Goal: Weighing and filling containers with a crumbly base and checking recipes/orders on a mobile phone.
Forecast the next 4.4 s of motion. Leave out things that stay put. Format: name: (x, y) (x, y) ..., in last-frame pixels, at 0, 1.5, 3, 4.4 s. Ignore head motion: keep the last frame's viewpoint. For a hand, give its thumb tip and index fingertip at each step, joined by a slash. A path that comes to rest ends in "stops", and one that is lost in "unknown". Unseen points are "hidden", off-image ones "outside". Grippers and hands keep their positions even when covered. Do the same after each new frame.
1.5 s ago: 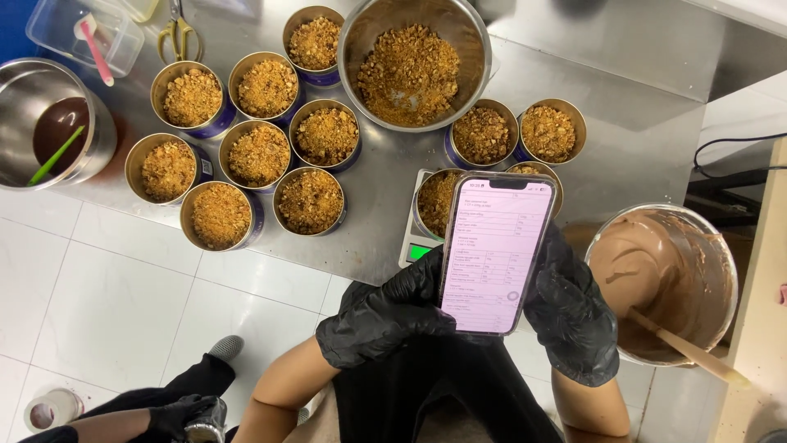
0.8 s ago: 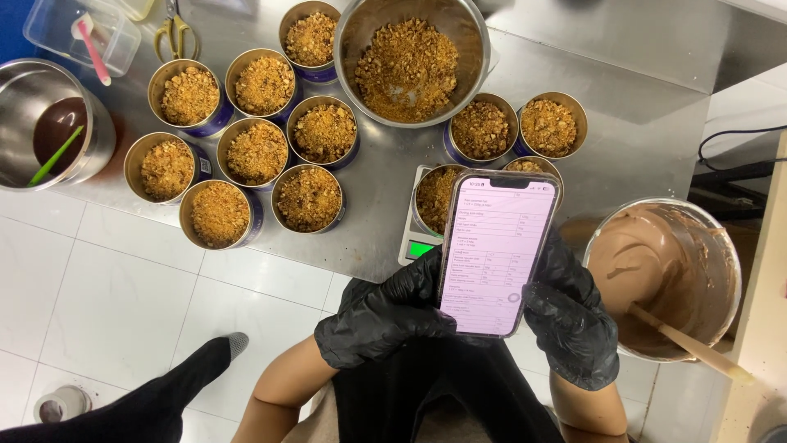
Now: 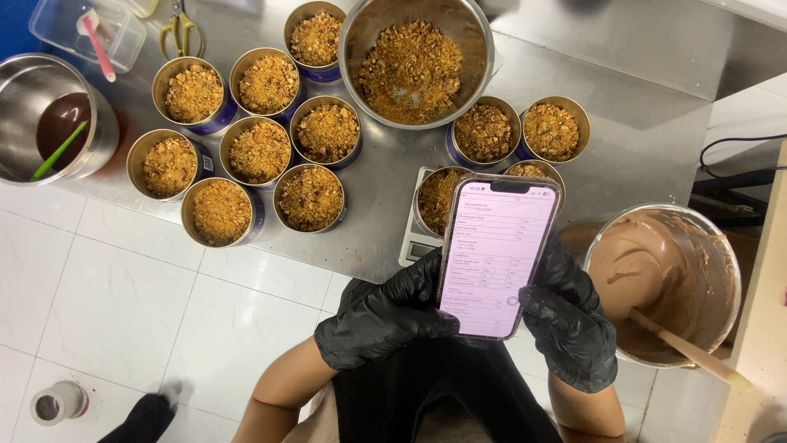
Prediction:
smartphone with lit screen: (497, 257) (491, 259) (395, 255) (350, 255)
left hand: (455, 329)/(470, 255) (450, 328)/(463, 255) (381, 316)/(379, 255) (351, 274)/(357, 249)
right hand: (530, 298)/(532, 239) (514, 302)/(524, 239) (465, 241)/(448, 216) (425, 309)/(418, 283)

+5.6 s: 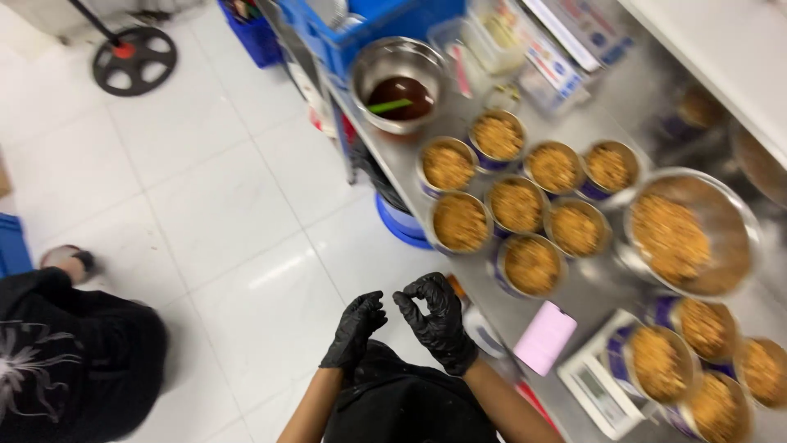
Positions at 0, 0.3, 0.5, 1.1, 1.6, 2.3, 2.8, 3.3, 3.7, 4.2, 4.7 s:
left hand: (371, 299)/(379, 293) (306, 245)/(307, 234) (289, 208)/(290, 201) (230, 113)/(232, 118) (201, 23)/(208, 32) outside outside outside outside outside outside
right hand: (401, 295)/(406, 286) (362, 229)/(365, 191) (355, 205)/(357, 174) (309, 55)/(314, 59) outside outside outside outside outside outside outside

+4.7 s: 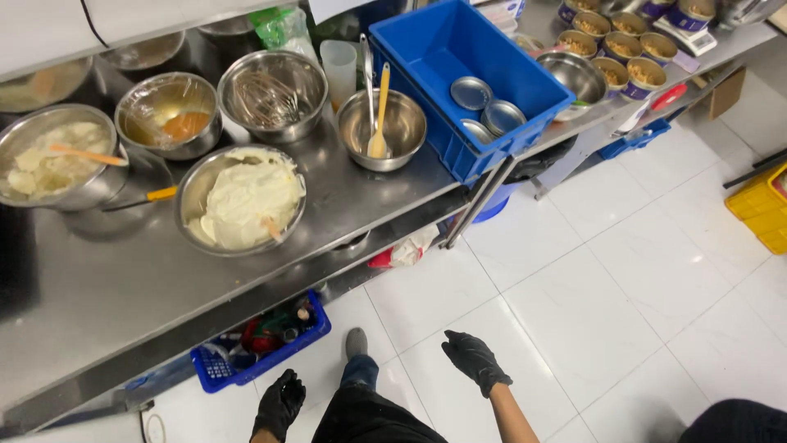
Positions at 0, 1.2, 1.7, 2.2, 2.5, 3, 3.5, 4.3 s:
clear plastic tub of yellowish liquid: (457, 45) (457, 45) (434, 51) outside (359, 41) (172, 2) (174, 19) outside
right hand: (444, 348)/(447, 336) (502, 40)/(497, 42) (459, 42)/(462, 43) outside outside outside outside outside

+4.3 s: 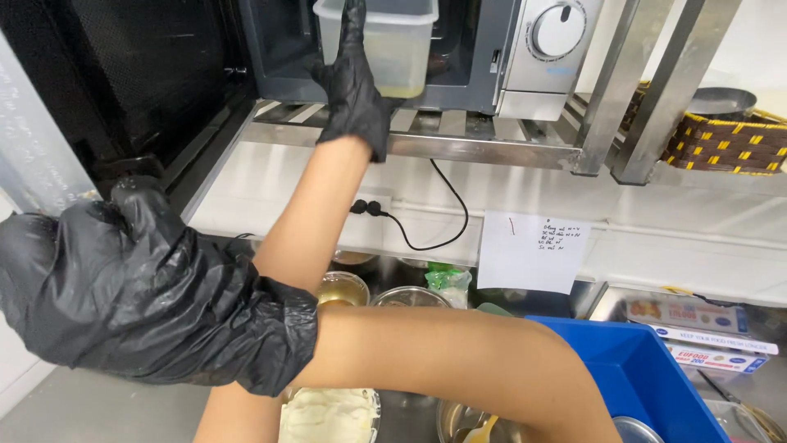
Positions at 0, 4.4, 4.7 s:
left hand: (356, 15)/(329, 42) outside outside

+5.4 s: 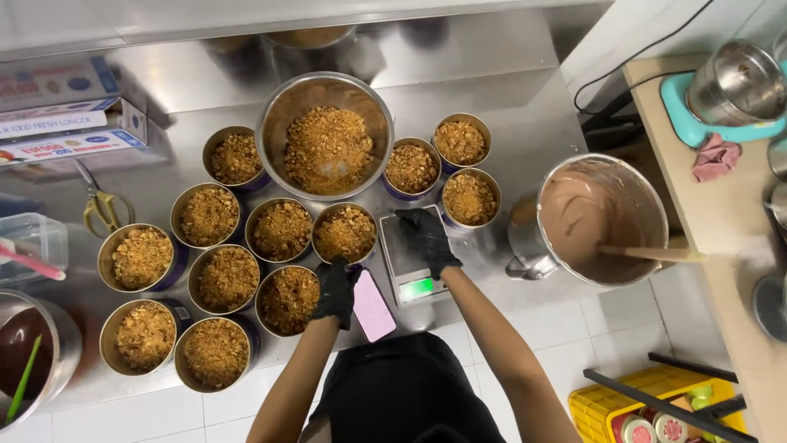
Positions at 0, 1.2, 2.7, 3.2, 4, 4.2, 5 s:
large steel bowl of crumbs: (325, 137) (327, 143) (412, 135) (624, 144) (775, 369) (763, 282) (778, 190)
left hand: (342, 255)/(337, 249) (318, 197)/(310, 195) (338, 196)/(335, 187) (454, 205)/(447, 167) unknown
right hand: (403, 224)/(399, 213) (373, 169)/(365, 156) (468, 208)/(462, 204) (627, 267)/(617, 262) (694, 419)/(704, 412) (703, 338)/(703, 335) (623, 296)/(618, 284)

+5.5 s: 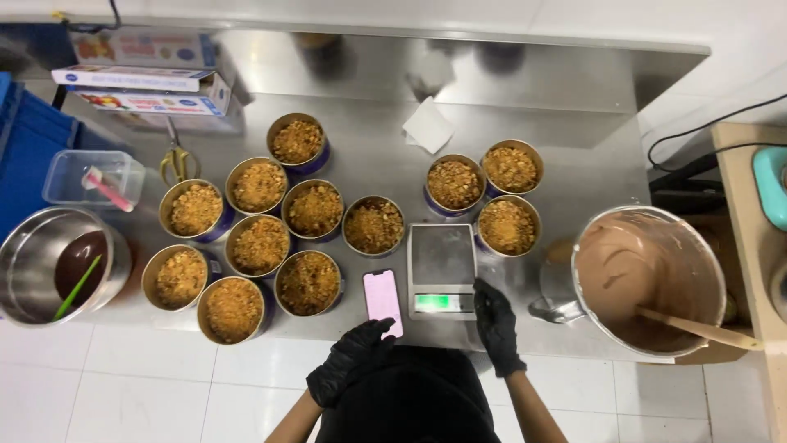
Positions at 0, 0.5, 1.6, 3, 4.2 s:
smartphone with lit screen: (382, 303) (382, 303) (382, 303) (382, 303) (369, 287)
digital kitchen scale: (443, 271) (381, 254) stops
left hand: (392, 337)/(394, 320) (351, 333)/(357, 316) (335, 316)/(329, 303) (341, 327)/(334, 315) (400, 316)/(350, 277)
right hand: (480, 297)/(480, 280) (496, 162)/(499, 152) (517, 155)/(517, 147) (511, 152)/(519, 141) (415, 273)/(410, 248)

